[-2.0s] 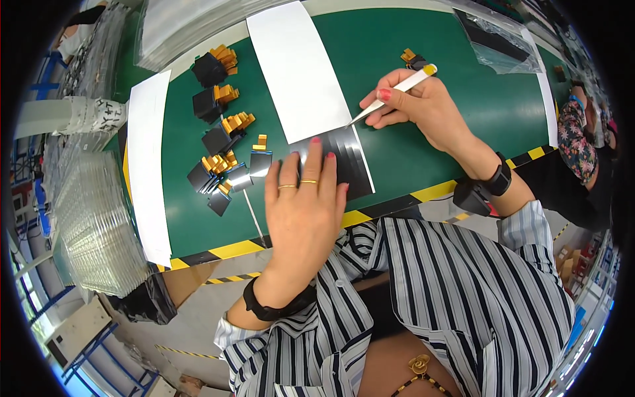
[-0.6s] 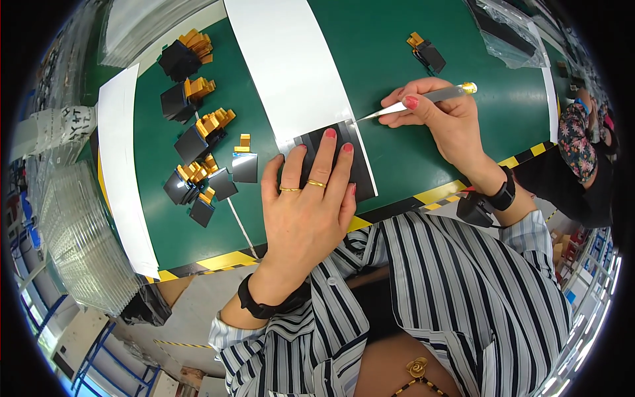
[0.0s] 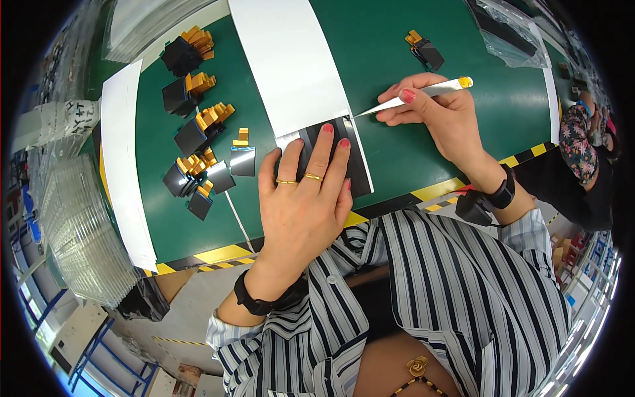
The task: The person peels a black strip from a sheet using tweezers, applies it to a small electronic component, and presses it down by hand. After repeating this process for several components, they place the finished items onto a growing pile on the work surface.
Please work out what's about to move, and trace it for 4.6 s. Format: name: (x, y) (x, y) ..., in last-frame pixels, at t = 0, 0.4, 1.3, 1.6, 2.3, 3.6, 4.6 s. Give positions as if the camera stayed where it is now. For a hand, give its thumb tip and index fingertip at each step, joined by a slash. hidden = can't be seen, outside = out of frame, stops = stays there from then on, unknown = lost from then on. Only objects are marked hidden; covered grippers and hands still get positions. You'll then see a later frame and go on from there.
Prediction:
metal tweezers with yellow end: (415, 95) (413, 96) (405, 100) (420, 65) (421, 46) (422, 48) (410, 37)
small black component with gold flex cable: (242, 161) (242, 161) (257, 160) (277, 111) (316, 59) (319, 66) (324, 70)
black adhesive strip: (351, 133) (351, 129) (357, 150) (356, 144) (346, 81) (357, 90) (347, 72)
left hand: (333, 183)/(342, 147) (333, 185)/(351, 150) (254, 165)/(234, 156) (280, 114)/(271, 102) (311, 60)/(307, 45) (314, 62)/(315, 53) (321, 68)/(320, 58)
right hand: (407, 90)/(395, 91) (399, 93)/(391, 92) (412, 85)/(399, 83) (447, 46)/(432, 36) (424, 40)/(426, 33) (442, 36)/(436, 34) (422, 26)/(422, 28)

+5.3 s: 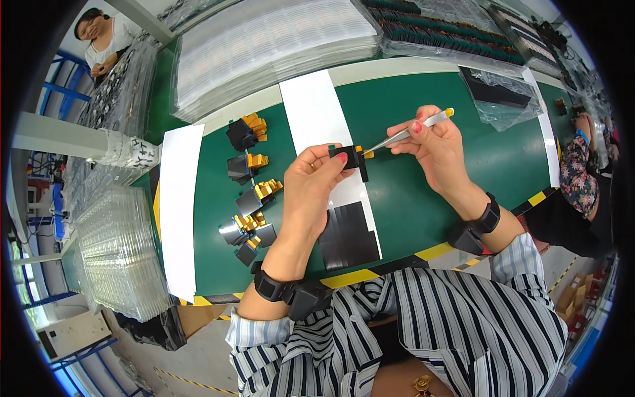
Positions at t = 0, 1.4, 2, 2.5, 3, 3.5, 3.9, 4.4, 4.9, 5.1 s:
metal tweezers with yellow end: (409, 132) (422, 173) (416, 157) (411, 162) (408, 163) (404, 158) (403, 168) (437, 133) (428, 133) (465, 181)
small black component with gold flex cable: (344, 158) (349, 146) (370, 158) (373, 163) (373, 163) (373, 163) (372, 164) (418, 132) (427, 135) (424, 133)
black adhesive strip: (362, 165) (353, 137) (371, 152) (373, 157) (373, 158) (372, 155) hidden hidden hidden hidden
left hand: (340, 154)/(340, 147) (347, 155)/(341, 152) (370, 168)/(360, 166) (366, 169)/(358, 162) (360, 167)/(355, 161) (365, 168)/(360, 161) (362, 168)/(360, 162) (350, 159)/(353, 142) (348, 162)/(346, 144) (352, 236)/(351, 214)
right hand: (417, 120)/(416, 120) (405, 155)/(398, 146) (387, 155)/(386, 147) (386, 157)/(386, 155) (385, 159)/(387, 156) (386, 159)/(384, 154) (385, 162)/(382, 152) (420, 142)/(426, 126) (432, 140)/(437, 129) (450, 170)/(439, 172)

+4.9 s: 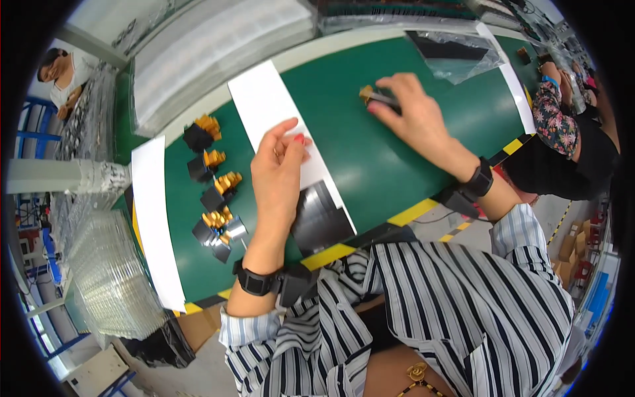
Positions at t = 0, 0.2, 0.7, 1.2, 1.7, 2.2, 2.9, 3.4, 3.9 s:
metal tweezers with yellow end: (383, 98) (426, 137) (369, 152) (371, 144) (373, 148) (354, 90) (348, 95) (345, 94) hidden
small black component with gold flex cable: (221, 252) (221, 252) (221, 252) (221, 252) (241, 249) (271, 123) (281, 129) (288, 133) (290, 134)
black adhesive strip: hidden hidden (331, 190) (343, 187) (345, 189) (305, 128) (301, 134) (303, 136) (307, 134)
left hand: (301, 142)/(297, 124) (319, 215)/(313, 193) (331, 229)/(323, 205) (322, 229)/(314, 208) (241, 258)/(225, 254) (262, 127)/(261, 117) (273, 134)/(271, 121) (280, 136)/(278, 123) (282, 137)/(280, 124)
right hand: (388, 104)/(392, 92) (406, 127)/(397, 132) (366, 144)/(356, 150) (379, 126)/(362, 131) (380, 130)/(366, 129) (364, 79)/(360, 71) (349, 87)/(352, 84) (351, 85)/(352, 83) unknown

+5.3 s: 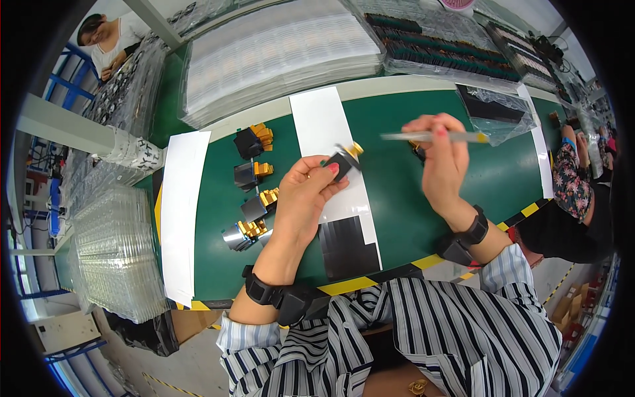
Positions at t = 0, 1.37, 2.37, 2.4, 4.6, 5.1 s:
metal tweezers with yellow end: (435, 136) (413, 150) (400, 157) (400, 156) (429, 150) (433, 141)
small black component with gold flex cable: (339, 165) (348, 163) (359, 169) (361, 167) (425, 150) (427, 146)
left hand: (332, 166)/(332, 161) (347, 172)/(340, 173) (355, 178)/(349, 174) (353, 177)/(348, 173) (346, 180)/(346, 160) (354, 186)/(356, 170)
right hand: (425, 134)/(422, 126) (380, 155)/(378, 153) (375, 166)/(375, 164) (376, 165)/(376, 164) (425, 159)/(434, 149) (435, 152)/(440, 139)

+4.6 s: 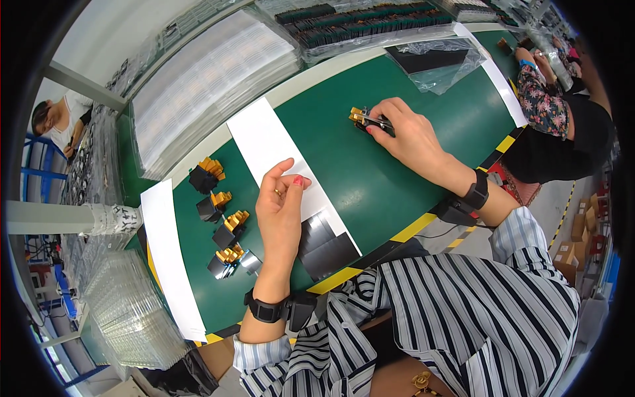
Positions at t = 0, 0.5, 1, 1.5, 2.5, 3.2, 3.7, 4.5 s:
metal tweezers with yellow end: (375, 122) (376, 112) (371, 129) (428, 118) (356, 182) (355, 179) (352, 189) (339, 131)
small black component with gold flex cable: (250, 262) (250, 262) (250, 262) (250, 262) (250, 262) (267, 264) (278, 267) (263, 171)
black adhesive strip: hidden hidden hidden hidden (330, 226) (335, 229) (330, 238) (298, 189)
left hand: (298, 181)/(293, 163) (308, 184)/(306, 169) (357, 140)/(359, 94) (315, 203)/(312, 177) (327, 257)/(320, 240) (276, 267)/(256, 265) (281, 269)/(267, 270) (265, 172)/(267, 163)
right hand: (374, 132)/(380, 119) (382, 122)/(382, 107) (374, 140)/(374, 125) (404, 118)/(401, 121) (356, 161)/(350, 175) (354, 159)/(349, 172) (350, 173)/(344, 182) (343, 122)/(340, 116)

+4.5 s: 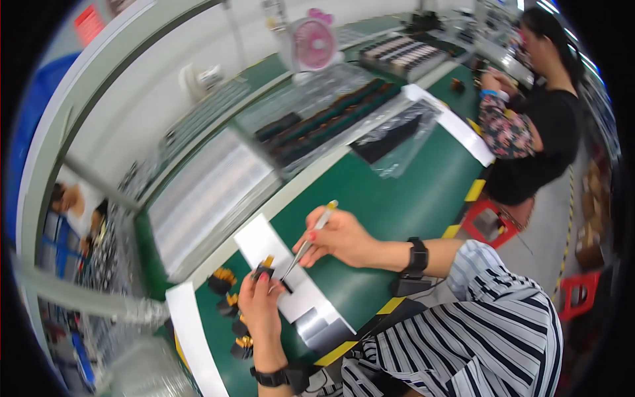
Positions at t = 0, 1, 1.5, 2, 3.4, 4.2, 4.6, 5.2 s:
small black component with gold flex cable: (263, 274) (267, 274) (266, 274) (265, 273) (278, 269) (272, 266) (279, 275) (271, 273)
black adhesive strip: (287, 286) (285, 288) (285, 286) (284, 285) (290, 270) (291, 278) stops

